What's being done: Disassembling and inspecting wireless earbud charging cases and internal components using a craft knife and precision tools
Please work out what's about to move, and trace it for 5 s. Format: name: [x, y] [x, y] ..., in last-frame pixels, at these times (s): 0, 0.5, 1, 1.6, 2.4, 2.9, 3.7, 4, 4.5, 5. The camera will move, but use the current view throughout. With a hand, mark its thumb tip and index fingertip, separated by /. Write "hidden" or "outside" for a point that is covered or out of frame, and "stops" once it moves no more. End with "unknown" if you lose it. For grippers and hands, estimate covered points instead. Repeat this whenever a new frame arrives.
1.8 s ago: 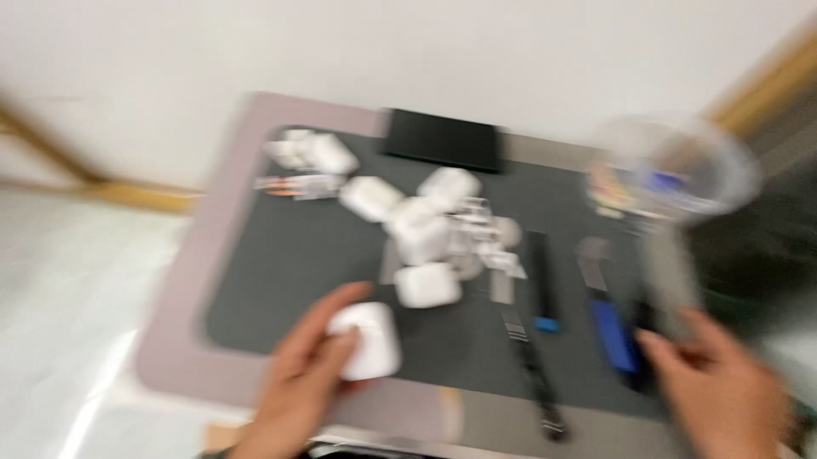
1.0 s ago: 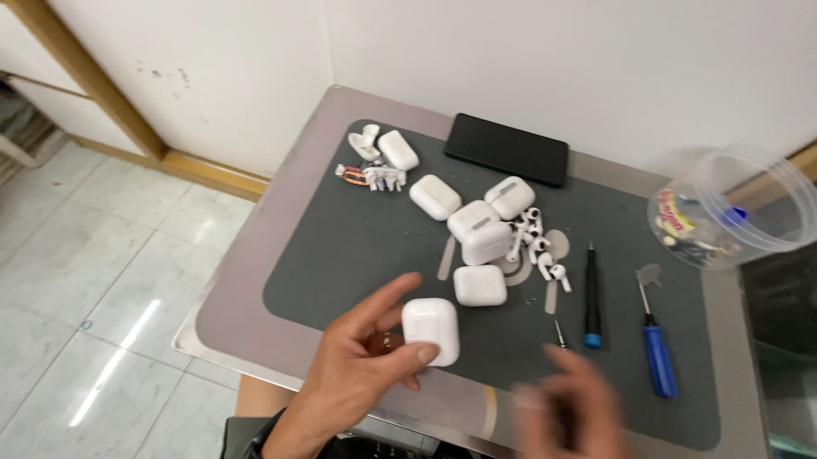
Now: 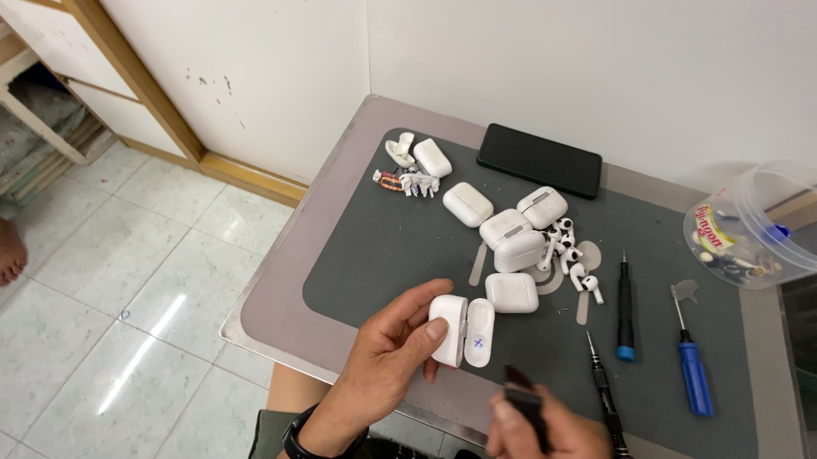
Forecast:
white earbud charging case shell: [448, 329] [444, 333] [458, 337] [458, 325] [401, 278] [408, 177] [370, 208] stops
black-handled pry knife: [526, 405] [470, 382] [479, 384] [477, 363] [564, 380] [556, 380] [552, 370] [567, 379] [568, 383] [571, 375]
charging case insert with battery and circuit board: hidden hidden hidden [481, 324] [471, 333] [471, 333] [496, 361] [500, 366] [499, 374] [486, 341]
white charging case lid: [479, 333] [479, 333] [490, 334] [488, 323] [488, 337] [488, 337] [517, 360] [524, 370] stops
left hand: [440, 325]/[452, 284] [445, 335]/[456, 290] [468, 348]/[467, 306] [472, 331]/[460, 295] [407, 312]/[412, 259] [420, 225]/[409, 166] [507, 395]/[513, 336] [507, 396]/[511, 336] [505, 400]/[506, 338] [485, 373]/[484, 303]
right hand: [505, 395]/[487, 401] [473, 390]/[460, 420] [472, 391]/[493, 421] [474, 369]/[489, 395] [545, 377]/[541, 351] [538, 378]/[535, 353] [513, 371]/[512, 345] [536, 375]/[530, 343] [533, 375]/[532, 346] [542, 367]/[546, 343]

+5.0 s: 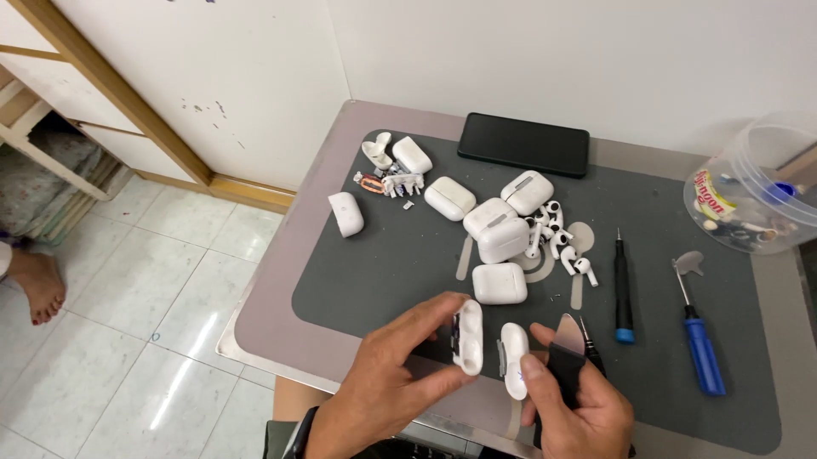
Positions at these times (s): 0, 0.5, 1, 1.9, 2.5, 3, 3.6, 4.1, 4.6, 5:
black-handled pry knife: [564, 363] [591, 363] [554, 387] [521, 395] [521, 397] [523, 391] [545, 426] [566, 361] [601, 351] [606, 357]
charging case insert with battery and circuit board: [466, 337] [444, 313] stops
white charging case lid: [514, 360] [532, 386] [489, 355] [496, 345] [493, 345] [514, 347] [511, 333] [517, 354] [564, 349] [552, 345]
left hand: [468, 369]/[461, 299] [546, 408]/[536, 348] [485, 330]/[517, 320] [493, 329]/[518, 314] [491, 328]/[514, 313] [507, 343]/[523, 320] [531, 317]/[543, 345] [544, 359]/[562, 341] [539, 341]/[553, 309] [541, 350]/[549, 324]
right hand: [531, 358]/[537, 333] [548, 351]/[556, 341] [558, 398]/[534, 396] [518, 403]/[505, 429] [514, 402]/[500, 421] [517, 396]/[507, 429] [534, 369]/[510, 409] [543, 350]/[536, 314] [578, 337]/[562, 312] [561, 346]/[560, 331]

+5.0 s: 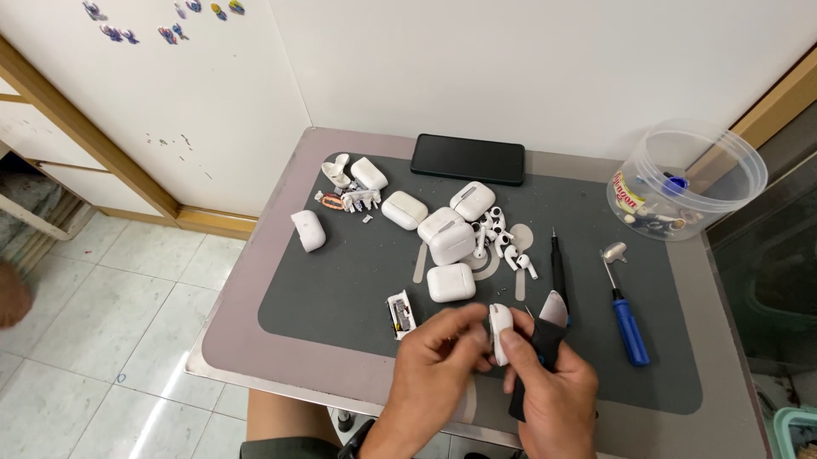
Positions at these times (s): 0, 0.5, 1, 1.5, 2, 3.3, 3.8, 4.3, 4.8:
black-handled pry knife: [546, 338] [549, 348] [529, 348] [504, 350] [548, 343] [543, 351] [535, 357] [545, 353] [533, 359]
white charging case lid: [500, 333] [495, 339] [486, 329] [482, 340] [478, 352] [488, 344] [483, 350] [487, 348] [480, 345]
left hand: [487, 336]/[493, 312] [478, 327]/[485, 312] [477, 328]/[481, 322] [468, 329]/[484, 322] [482, 374]/[475, 331] [486, 358]/[479, 339] [475, 342]/[480, 324] [485, 360]/[485, 315] [474, 348]/[481, 327]
right hand: [507, 332]/[508, 320] [501, 339]/[509, 323] [491, 339]/[503, 315] [474, 351]/[490, 326] [500, 331]/[506, 317] [497, 348]/[498, 324] [491, 354]/[492, 329] [497, 346]/[495, 327] [489, 350]/[489, 328]

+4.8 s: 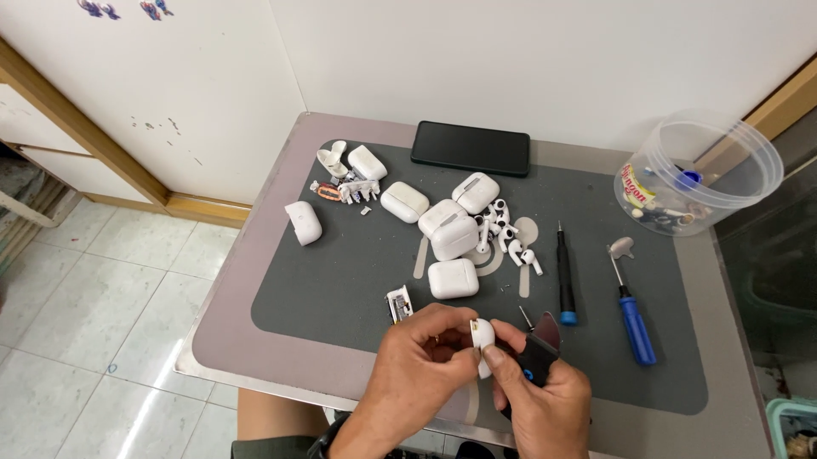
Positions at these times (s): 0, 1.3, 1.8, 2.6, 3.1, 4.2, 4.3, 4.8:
black-handled pry knife: [537, 358] [661, 425] [532, 408] [564, 418] [569, 412] [698, 330] [687, 314] [625, 310]
black precision screwdriver: [526, 319] [526, 319] [526, 319] [526, 319] [526, 319] [526, 319] [526, 319] [551, 339]
charging case insert with battery and circuit board: [400, 305] [400, 305] [400, 305] [400, 305] [400, 305] [452, 357] stops
white charging case lid: [483, 344] [464, 351] [347, 278] [355, 220] hidden [347, 211] stops
white plastic lid liner: hidden [582, 357] hidden hidden [348, 189] [357, 193] stops
left hand: [477, 348]/[484, 326] [496, 348]/[497, 343] [368, 281]/[358, 268] [361, 181]/[353, 148] [361, 224]/[351, 234] [461, 367]/[449, 332] [461, 362]/[450, 343] [457, 358]/[452, 338]
right hand: [492, 350]/[491, 326] [582, 359]/[583, 340] [486, 366]/[468, 364] [507, 369]/[481, 380] [533, 361]/[501, 348] [675, 344]/[697, 307] [675, 335]/[697, 297] [581, 362]/[578, 335]

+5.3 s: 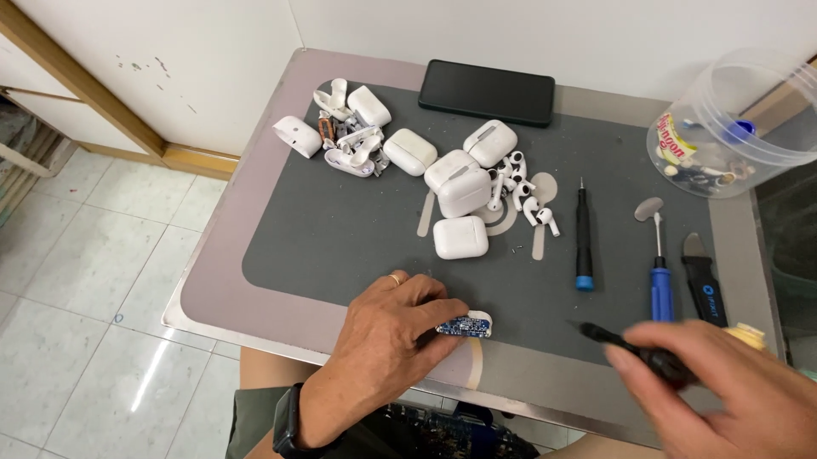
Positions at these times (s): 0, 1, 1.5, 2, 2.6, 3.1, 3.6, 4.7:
black precision screwdriver: [634, 351] [541, 329] [546, 327] [497, 310] [509, 298] [514, 291] [516, 289] [519, 306]
left hand: [461, 332]/[466, 308] [462, 339]/[460, 318] [462, 342]/[464, 317] [462, 341]/[465, 318] [462, 342]/[461, 316] [462, 340]/[460, 319] [461, 341]/[455, 326] [465, 341]/[462, 326]
right hand: [619, 359]/[618, 345] [526, 304]/[560, 308] [504, 298]/[539, 319] [490, 307]/[469, 282] [502, 302]/[473, 258] [491, 288]/[486, 268] [501, 316]/[489, 246] [480, 333]/[484, 238]

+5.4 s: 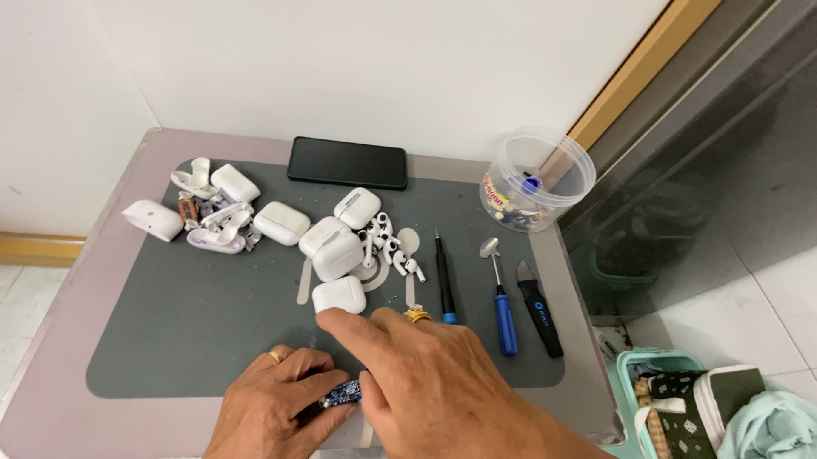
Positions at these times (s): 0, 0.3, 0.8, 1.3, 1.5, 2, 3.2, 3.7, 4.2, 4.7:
black precision screwdriver: [375, 372] [373, 376] [375, 367] [389, 358] [399, 357] [400, 356] [394, 344] [401, 354] stops
left hand: [351, 402]/[346, 379] [350, 403]/[344, 383] [351, 398]/[346, 382] [349, 402]/[343, 381] [349, 402]/[344, 380] [355, 406]/[350, 373] [358, 408]/[352, 370] [363, 411]/[360, 368] [364, 416]/[360, 366] [367, 398]/[367, 363]
right hand: [366, 369]/[329, 317] [360, 373]/[328, 318] [369, 378]/[322, 313] [380, 371]/[339, 302] [374, 368]/[347, 313] [370, 371]/[346, 305] [386, 355]/[345, 291] [379, 365]/[349, 303] [399, 363]/[359, 300] [407, 363]/[369, 301]

